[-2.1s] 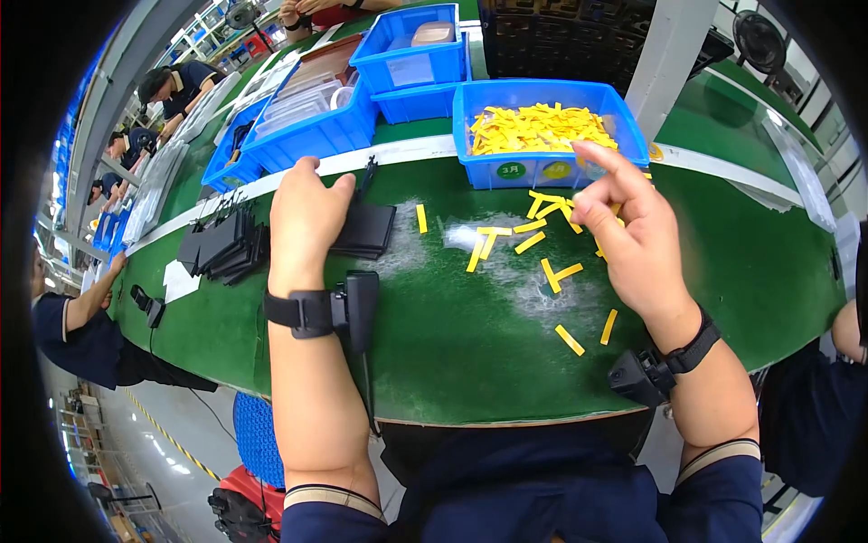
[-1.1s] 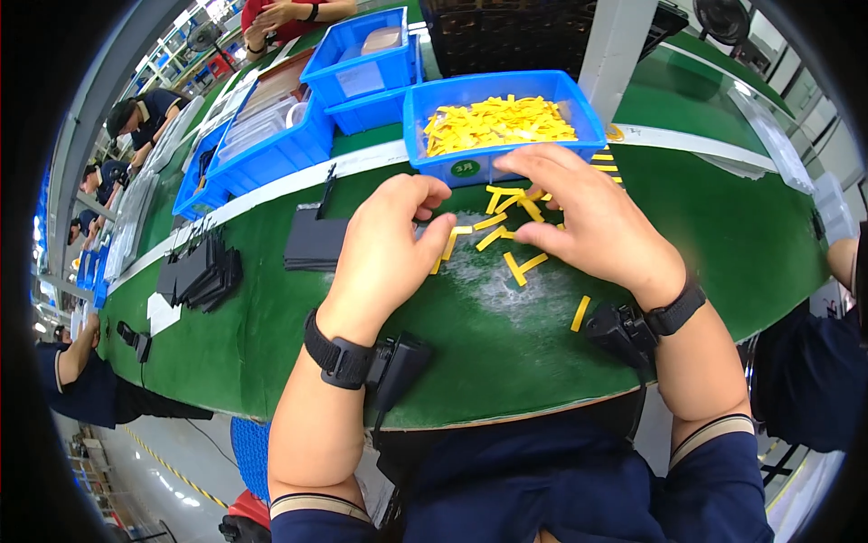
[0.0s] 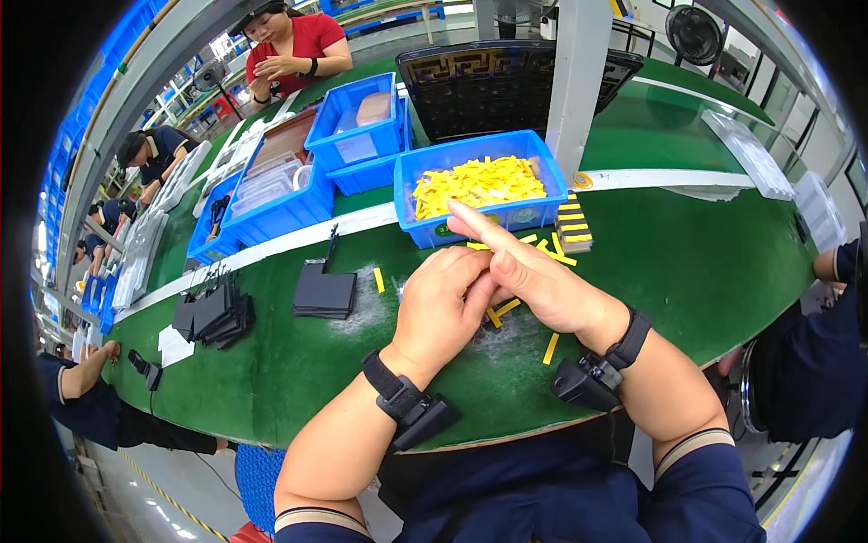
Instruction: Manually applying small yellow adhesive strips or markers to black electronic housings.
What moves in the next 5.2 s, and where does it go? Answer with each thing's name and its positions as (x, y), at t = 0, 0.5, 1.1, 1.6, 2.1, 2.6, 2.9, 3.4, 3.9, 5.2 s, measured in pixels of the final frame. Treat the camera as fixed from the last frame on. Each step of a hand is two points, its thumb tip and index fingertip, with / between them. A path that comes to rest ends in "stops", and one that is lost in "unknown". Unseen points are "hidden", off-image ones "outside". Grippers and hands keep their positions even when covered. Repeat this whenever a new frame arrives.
stack of black L-shaped parts with flex cables: hidden (802, 226) (802, 226) (799, 222) (786, 239) (606, 354) (467, 393) (469, 379) stops
yellow and black adhesive strip sheet: (572, 221) (572, 221) (572, 221) (572, 221) (572, 221) (572, 221) (572, 221) (572, 220) (505, 186) (529, 216)
left hand: (493, 280)/(490, 267) (455, 279)/(455, 264) (368, 275)/(372, 271) (302, 269)/(314, 257) (351, 264)/(354, 261) (550, 364)/(543, 300) (469, 362)/(474, 333) (476, 315)/(457, 272) (448, 275)/(449, 256) (411, 289)/(405, 269)
right hand: (503, 253)/(459, 207) (485, 264)/(468, 207) (785, 237)/(786, 238) (794, 220)/(806, 235) (785, 256)/(792, 243) (618, 365)/(580, 354) (530, 371)/(526, 388) (576, 222)/(594, 223) (523, 187)/(522, 190) (491, 241)/(488, 223)

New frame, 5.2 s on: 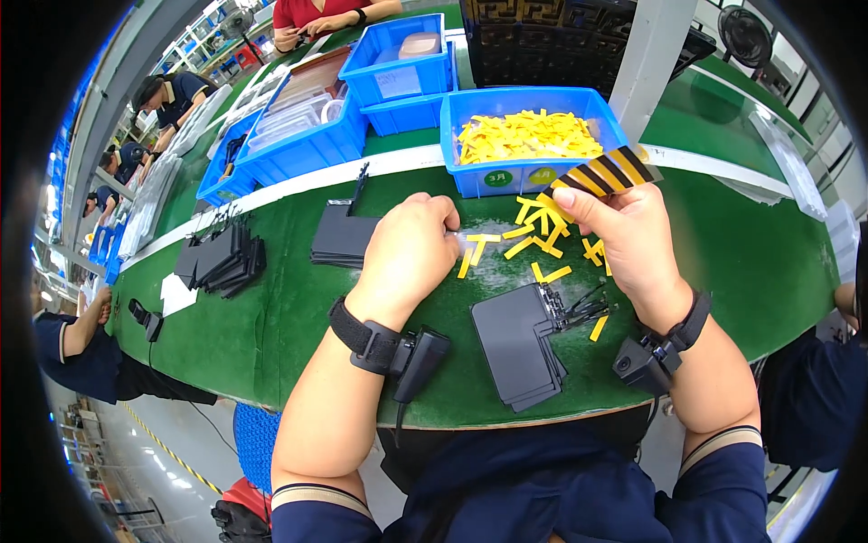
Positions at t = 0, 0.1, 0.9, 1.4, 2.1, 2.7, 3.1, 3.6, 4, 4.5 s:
yellow and black adhesive strip sheet: (601, 175) (605, 180) (595, 195) (592, 194) (584, 198) (575, 248) (568, 238) (598, 190) (612, 190) (574, 155)
black L-shaped part with flex cable: (513, 339) (513, 339) (544, 291) (542, 292) (541, 284) (528, 275) (540, 274) (538, 268) (531, 276) (541, 314)
left hand: (449, 241)/(444, 217) (491, 275)/(482, 223) (532, 252)/(527, 231) (534, 254)/(526, 230) (526, 250)/(521, 222) (519, 238)/(515, 209) (527, 248)/(526, 196) (517, 237)/(518, 205) (513, 241)/(510, 220) (536, 242)/(535, 253)
right hand: (557, 195)/(554, 176) (560, 196)/(559, 172) (557, 228)/(557, 199) (552, 233)/(557, 209) (550, 233)/(563, 207) (561, 238)/(560, 227) (558, 235)/(559, 221) (562, 214)/(563, 183) (579, 206)/(578, 188) (582, 206)/(576, 135)

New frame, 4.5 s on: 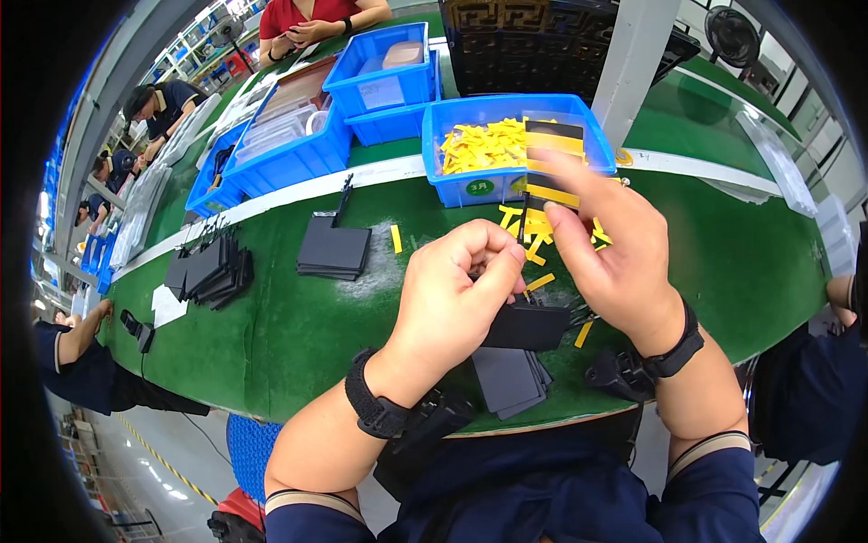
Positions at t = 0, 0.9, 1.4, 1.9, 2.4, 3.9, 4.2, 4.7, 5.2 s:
yellow and black adhesive strip sheet: (553, 163) (555, 165) (574, 157) (550, 175) (542, 199) (569, 211) (570, 223) (564, 228) (545, 227)
black L-shaped part with flex cable: (522, 323) (526, 324) (505, 295) (342, 245) (332, 244) stops
black L-shaped part with flex cable: (507, 373) (507, 373) (507, 373) (507, 373) (507, 373) (528, 303) (526, 300) (526, 299) (515, 286)
left hand: (517, 251)/(516, 262) (522, 256)/(517, 264) (490, 251)/(488, 233) (322, 192)/(302, 171) (505, 245)/(499, 199) (515, 263)/(516, 243) (511, 254)/(511, 236) (514, 258)/(513, 238) (502, 253)/(494, 224)
right hand: (562, 214)/(554, 143) (542, 210)/(533, 204) (564, 187)/(555, 179) (557, 202)/(548, 153) (539, 212)/(566, 129) (554, 224)/(550, 200) (550, 231)/(542, 211) (535, 236)/(532, 216) (547, 231)/(551, 213)

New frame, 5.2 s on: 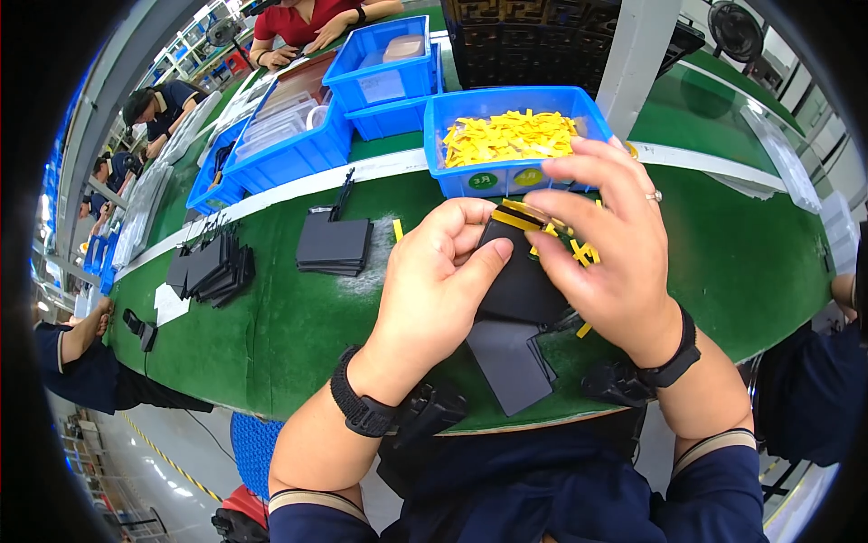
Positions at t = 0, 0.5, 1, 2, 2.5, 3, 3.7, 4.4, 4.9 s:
yellow and black adhesive strip sheet: (549, 221) (558, 241) (572, 201) (564, 192) (613, 183) (584, 148) (558, 163) (559, 173) (535, 221)
black L-shaped part with flex cable: (519, 281) (515, 271) (519, 266) (523, 275) (516, 295) (533, 308) (534, 311) (338, 236) (334, 235)
left hand: (506, 248)/(497, 218) (500, 239)/(491, 208) (494, 233)/(498, 200) (502, 242)/(503, 210) (502, 253)/(505, 230) (525, 251)/(519, 255) (526, 249)/(519, 251) (313, 192)/(307, 184) (503, 242)/(501, 217)
right hand: (551, 225)/(555, 207) (549, 239)/(548, 227) (560, 210)/(568, 192) (539, 223)/(550, 199) (582, 189)/(586, 174) (563, 197)/(555, 152) (547, 197)/(535, 193) (565, 189)/(553, 148) (537, 225)/(538, 191)

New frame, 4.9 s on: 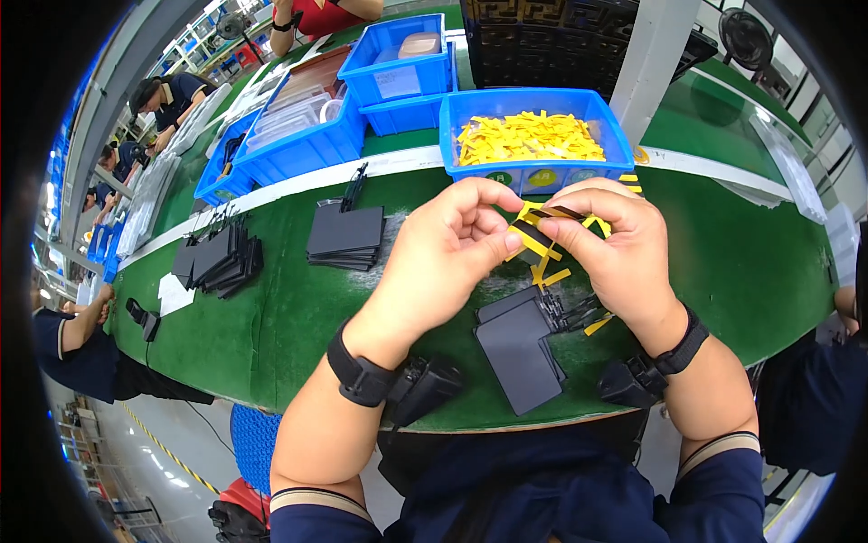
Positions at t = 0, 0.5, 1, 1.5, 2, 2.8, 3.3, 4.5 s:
yellow and black adhesive strip sheet: (549, 221) (569, 193) (572, 204) (574, 212) (573, 212) (577, 186) (558, 248) (608, 171)
black L-shaped part with flex cable: (517, 350) (517, 350) (547, 350) (546, 293) (548, 294) (543, 285) (542, 284) (528, 305)
left hand: (518, 241)/(515, 216) (537, 355)/(525, 265) (546, 357)/(561, 319) (527, 252)/(528, 228) (525, 254)/(523, 230) (521, 248)/(516, 224) (525, 254)/(526, 192) (515, 251)/(521, 232)
right hand: (551, 225)/(553, 192) (574, 200)/(571, 175) (576, 213)/(573, 188) (573, 224)/(568, 200) (560, 226)/(563, 205) (583, 214)/(588, 207) (557, 241)/(556, 232) (593, 186)/(606, 126)

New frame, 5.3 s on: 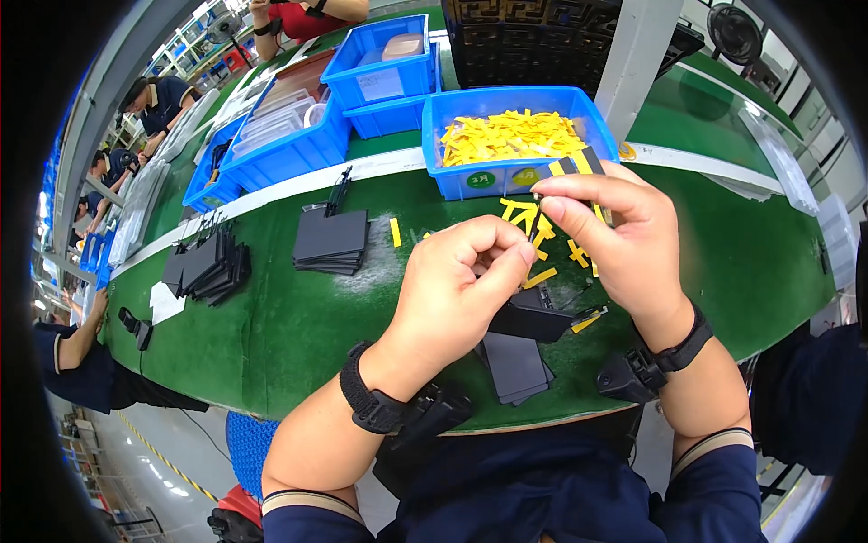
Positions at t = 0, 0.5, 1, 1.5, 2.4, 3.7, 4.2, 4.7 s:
yellow and black adhesive strip sheet: (572, 167) (557, 176) (566, 162) (548, 207) (548, 201) (543, 225) (562, 208) (529, 229)
black L-shaped part with flex cable: (529, 319) (529, 318) (430, 240) (329, 230) stops
black L-shaped part with flex cable: (515, 364) (515, 364) (515, 364) (515, 364) (534, 350) (532, 302) (526, 290) (523, 280)
left hand: (527, 252)/(525, 258) (525, 246)/(523, 256) (411, 194)/(413, 182) (409, 196)/(394, 167) (528, 371)/(533, 284) (514, 258)/(515, 237) (507, 245)/(504, 229) (507, 248)/(500, 206)
right hand: (555, 201)/(546, 188) (546, 210)/(540, 201) (580, 176)/(565, 159) (534, 221)/(534, 143) (553, 208)/(558, 192) (537, 235)/(545, 215) (564, 209)/(567, 203) (538, 238)/(535, 225)

